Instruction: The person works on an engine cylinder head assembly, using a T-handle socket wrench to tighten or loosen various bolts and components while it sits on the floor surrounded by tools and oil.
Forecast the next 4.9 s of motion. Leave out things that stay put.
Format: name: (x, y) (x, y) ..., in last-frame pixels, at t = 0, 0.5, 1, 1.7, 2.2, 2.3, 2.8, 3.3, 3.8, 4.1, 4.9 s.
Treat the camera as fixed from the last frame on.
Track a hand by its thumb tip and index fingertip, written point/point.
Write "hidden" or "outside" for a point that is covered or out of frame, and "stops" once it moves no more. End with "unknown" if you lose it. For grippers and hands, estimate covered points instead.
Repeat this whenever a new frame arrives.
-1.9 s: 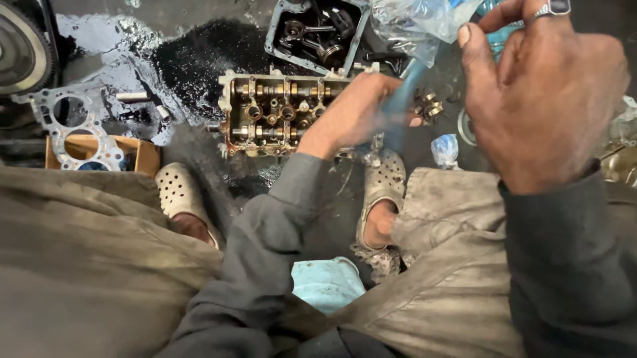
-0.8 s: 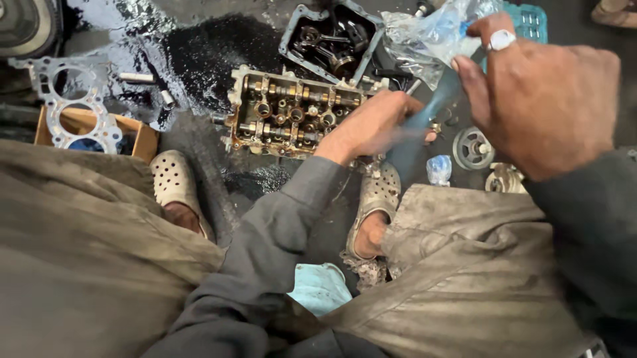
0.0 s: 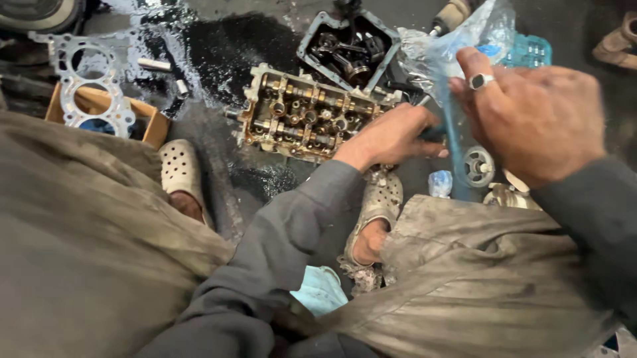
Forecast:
blue T-handle socket wrench: (451, 124) (451, 145) (444, 122) (456, 140) (441, 123) (441, 127) (453, 124) (446, 117) (452, 112) stops
engine cylinder head: (318, 119) (318, 119) (318, 119) (318, 119) (318, 119) (318, 119) (318, 119) (328, 119) (327, 126) (338, 133) (317, 148)
left hand: (441, 154)/(448, 132) (441, 157)/(435, 139) (436, 151)/(430, 135) (431, 159)/(428, 144) (419, 149)/(419, 132) (406, 148)/(412, 132) (237, 107)/(232, 99) (241, 106)/(238, 111) (240, 117)/(234, 125) (242, 119)/(238, 113) (437, 162)/(408, 83)
right hand: (461, 96)/(467, 58) (463, 121)/(462, 88) (473, 122)/(472, 79) (471, 144)/(430, 113) (459, 139)/(425, 110) (458, 140)/(419, 121) (429, 141)/(420, 118) (422, 130)/(430, 119) (420, 130)/(425, 116) (436, 131)/(422, 107) (431, 129)/(432, 107)

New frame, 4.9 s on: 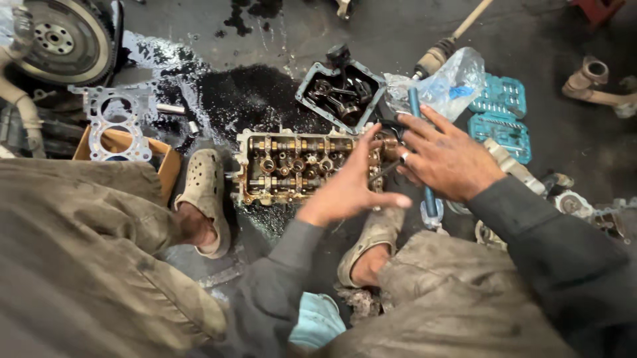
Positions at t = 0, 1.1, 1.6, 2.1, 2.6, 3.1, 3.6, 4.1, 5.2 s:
blue T-handle socket wrench: (422, 152) (416, 166) (422, 166) (412, 162) (431, 160) (416, 171) (405, 171) (417, 160) (410, 183)
left hand: (407, 206)/(382, 127) (429, 218)/(392, 165) (434, 221)/(399, 170) (434, 213)/(393, 163) (417, 190)/(399, 150) (383, 179)/(397, 172) (376, 167)/(397, 163) (390, 155)/(408, 150) (397, 194)/(400, 185)
right hand: (404, 172)/(406, 150) (430, 173)/(405, 151) (428, 180)/(409, 159) (425, 169)/(394, 153) (423, 176)/(414, 140) (406, 191)/(421, 163) (395, 185)/(419, 167) (396, 169)/(421, 157) (415, 191)/(412, 171)

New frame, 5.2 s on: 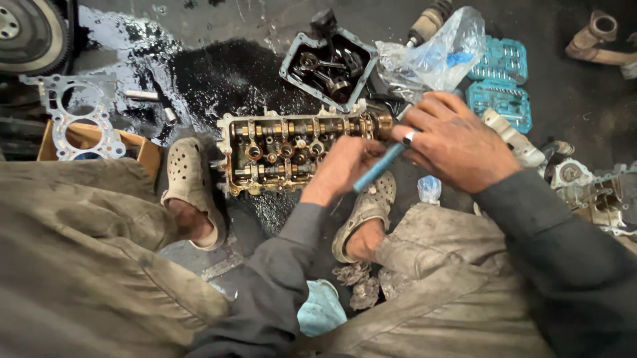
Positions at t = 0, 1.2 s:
blue T-handle socket wrench: (398, 149) (397, 123)
left hand: (385, 162)/(387, 152) (392, 160)/(397, 134)
right hand: (403, 157)/(399, 136) (387, 143)/(412, 123)

